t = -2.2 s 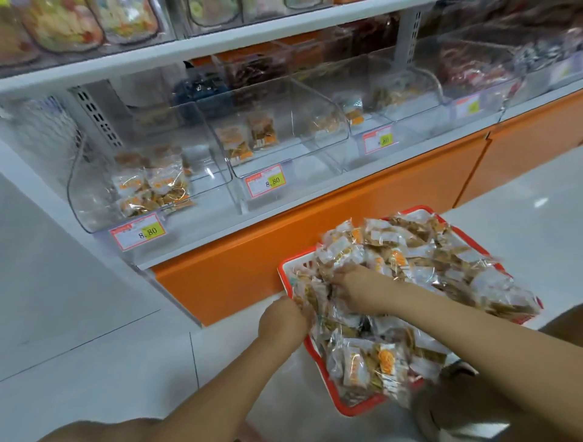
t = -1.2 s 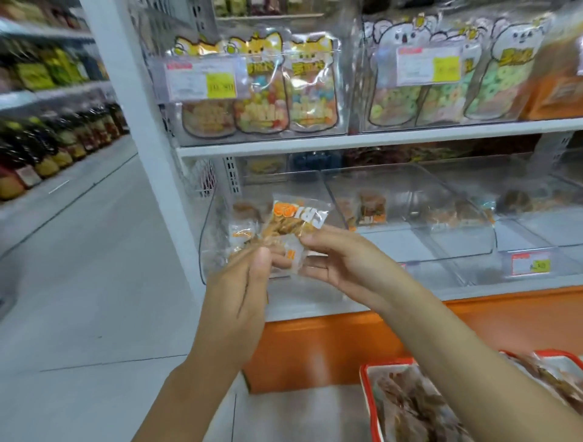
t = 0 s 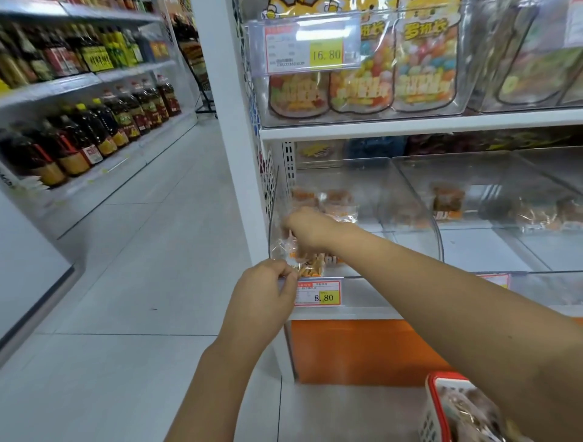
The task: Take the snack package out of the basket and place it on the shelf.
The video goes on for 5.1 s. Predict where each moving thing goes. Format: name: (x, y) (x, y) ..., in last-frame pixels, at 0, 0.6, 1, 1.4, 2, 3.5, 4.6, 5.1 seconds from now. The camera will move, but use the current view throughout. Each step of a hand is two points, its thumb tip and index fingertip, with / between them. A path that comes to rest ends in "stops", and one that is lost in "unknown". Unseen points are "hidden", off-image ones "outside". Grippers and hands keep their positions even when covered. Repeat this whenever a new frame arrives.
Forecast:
clear snack packet with orange label: (296, 251) (315, 261) stops
clear snack packet with orange label: hidden hidden (559, 429) outside (429, 254) (354, 239) (354, 239) hidden
clear snack packet with orange label: hidden hidden hidden hidden hidden hidden (499, 322) (367, 211)
left hand: (292, 267)/(297, 276) (417, 346)/(400, 371) outside outside (432, 285)/(418, 253) (421, 346)/(398, 373) (472, 316)/(471, 314) (360, 223)/(355, 205)
right hand: (301, 258)/(288, 237) (459, 340)/(499, 349) outside outside/(568, 419) (466, 273)/(463, 224) (477, 299)/(509, 314) (538, 401)/(535, 346) (382, 228)/(373, 220)

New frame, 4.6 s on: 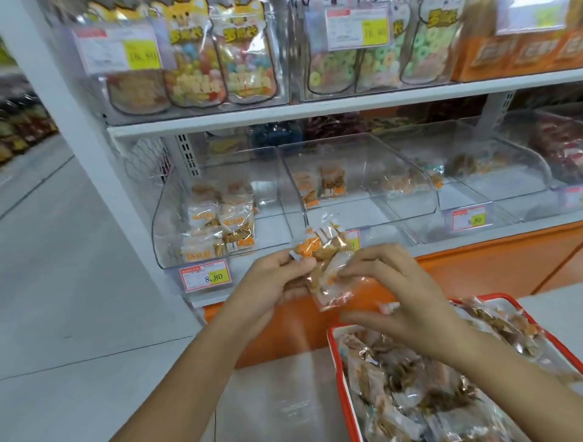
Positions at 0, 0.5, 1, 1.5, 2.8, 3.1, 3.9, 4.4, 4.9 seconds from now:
clear snack packet with orange label: (236, 219) hidden hidden hidden hidden hidden (232, 219) (236, 233) (241, 234)
clear snack packet with orange label: (326, 262) (235, 196) (225, 194) (245, 217) (203, 240) (203, 244) (202, 240) (197, 235) (195, 243)
left hand: (313, 262)/(319, 262) (223, 203)/(221, 189) (211, 195)/(207, 184) (203, 245)/(209, 226) (209, 241)/(208, 261) (208, 254)/(205, 265) (214, 251)/(217, 263) (210, 237)/(209, 260) (337, 360)/(341, 365)
right hand: (341, 309)/(339, 271) (241, 205)/(236, 199) (219, 192)/(220, 192) (252, 222)/(252, 214) (202, 221)/(210, 225) (194, 228)/(194, 228) (249, 225)/(245, 213) (249, 231)/(247, 197) (397, 325)/(388, 308)

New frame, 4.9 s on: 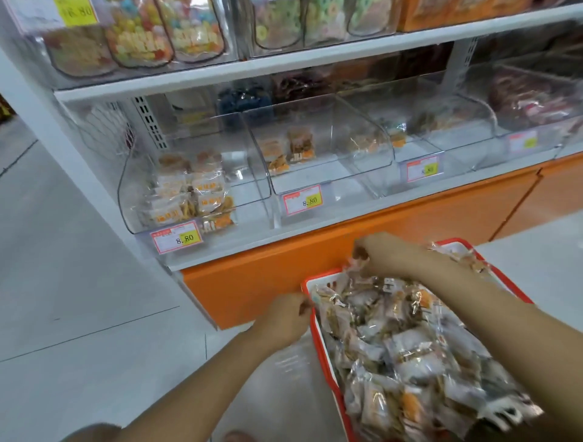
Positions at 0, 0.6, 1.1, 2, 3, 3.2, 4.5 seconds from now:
clear snack packet with orange label: hidden (365, 279) (371, 289) (216, 206) stops
clear snack packet with orange label: hidden hidden hidden hidden (396, 308) (397, 315) (176, 186)
left hand: (309, 305)/(314, 310) (325, 326)/(324, 334) (334, 309)/(336, 302) (185, 209)/(186, 225) (335, 317)/(345, 320) (330, 334)/(321, 345) (164, 211)/(158, 197)
right hand: (360, 270)/(353, 256) (374, 276)/(369, 259) (379, 305)/(372, 289) (219, 211)/(229, 197) (402, 313)/(396, 284) (403, 331)/(411, 310) (182, 190)/(183, 169)

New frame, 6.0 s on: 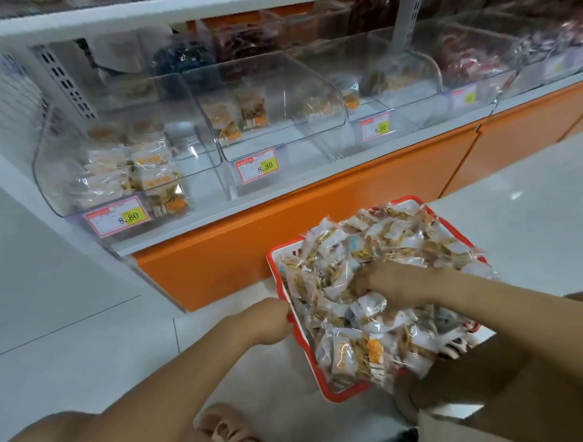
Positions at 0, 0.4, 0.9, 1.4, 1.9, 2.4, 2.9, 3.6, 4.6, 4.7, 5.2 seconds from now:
clear snack packet with orange label: hidden (324, 241) (206, 153) (126, 132) (131, 154) (145, 174) (159, 179) stops
clear snack packet with blue label: hidden hidden hidden hidden hidden hidden hidden (295, 271) (256, 166) (270, 164) (410, 46)
left hand: (291, 322)/(292, 319) (297, 241)/(315, 277) (191, 164)/(204, 154) (121, 150)/(131, 151) (110, 156)/(96, 143) (105, 181)/(117, 182) (129, 163)/(135, 168) (286, 274)/(290, 294) (237, 155)/(238, 150) (251, 144)/(254, 141) (330, 87)/(324, 93)
right hand: (384, 326)/(358, 295) (352, 227)/(337, 226) (233, 127)/(237, 122) (130, 133)/(135, 129) (121, 150)/(117, 132) (156, 178)/(161, 163) (161, 149)/(173, 143) (313, 268)/(308, 269) (254, 183)/(262, 164) (268, 184)/(283, 164) (399, 65)/(417, 61)

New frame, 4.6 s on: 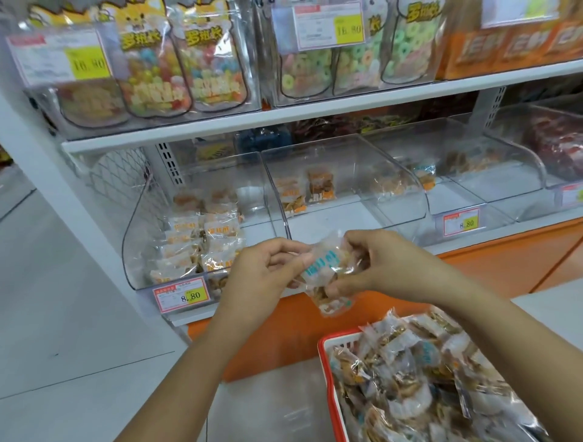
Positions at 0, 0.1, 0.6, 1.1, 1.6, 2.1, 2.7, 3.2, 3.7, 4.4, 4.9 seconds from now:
clear snack packet with blue label: (328, 272) (345, 275) (518, 153) (401, 180) (407, 180) (430, 182) stops
clear snack packet with orange label: hidden hidden hidden hidden hidden hidden (485, 319) (497, 258) (356, 178) (223, 185) (250, 175)
left hand: (309, 257)/(311, 251) (327, 249)/(331, 246) (411, 181)/(403, 185) (420, 172)/(397, 172) (424, 172)/(396, 174) (477, 315)/(468, 325) (474, 312)/(480, 325) (504, 232)/(483, 243) (313, 206)/(318, 211) (232, 210)/(230, 203) (225, 193)/(222, 202)
right hand: (324, 292)/(334, 267) (340, 297)/(359, 274) (499, 167)/(523, 165) (406, 186)/(407, 179) (423, 179)/(424, 175) (518, 312)/(524, 309) (532, 332)/(507, 293) (533, 272)/(536, 274) (358, 190)/(361, 199) (235, 195)/(237, 190) (241, 161)/(240, 157)

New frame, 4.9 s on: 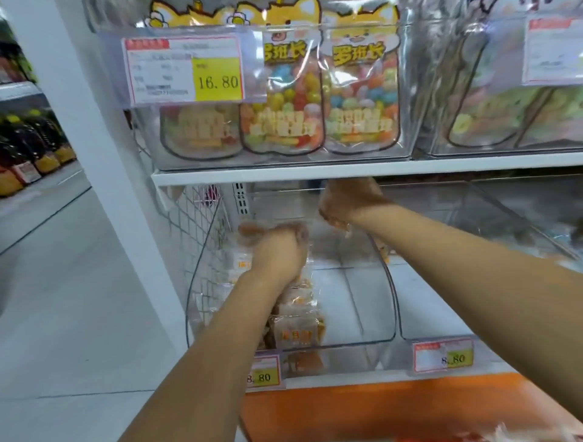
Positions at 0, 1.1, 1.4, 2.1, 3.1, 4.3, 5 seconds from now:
clear snack packet with orange label: (337, 219) (330, 237) (323, 233) (326, 232) (334, 246) stops
clear snack packet with orange label: hidden hidden hidden hidden outside (505, 335) (325, 232)
left hand: (303, 235)/(296, 243) (335, 256)/(336, 251) (339, 260)/(336, 258) (328, 252)/(322, 259) outside (444, 343)/(431, 336) (323, 294)/(318, 291)
right hand: (328, 200)/(326, 195) (329, 216)/(332, 224) (317, 227)/(321, 234) (317, 221)/(316, 217) outside/(507, 435) (517, 349)/(494, 337) (325, 210)/(321, 217)

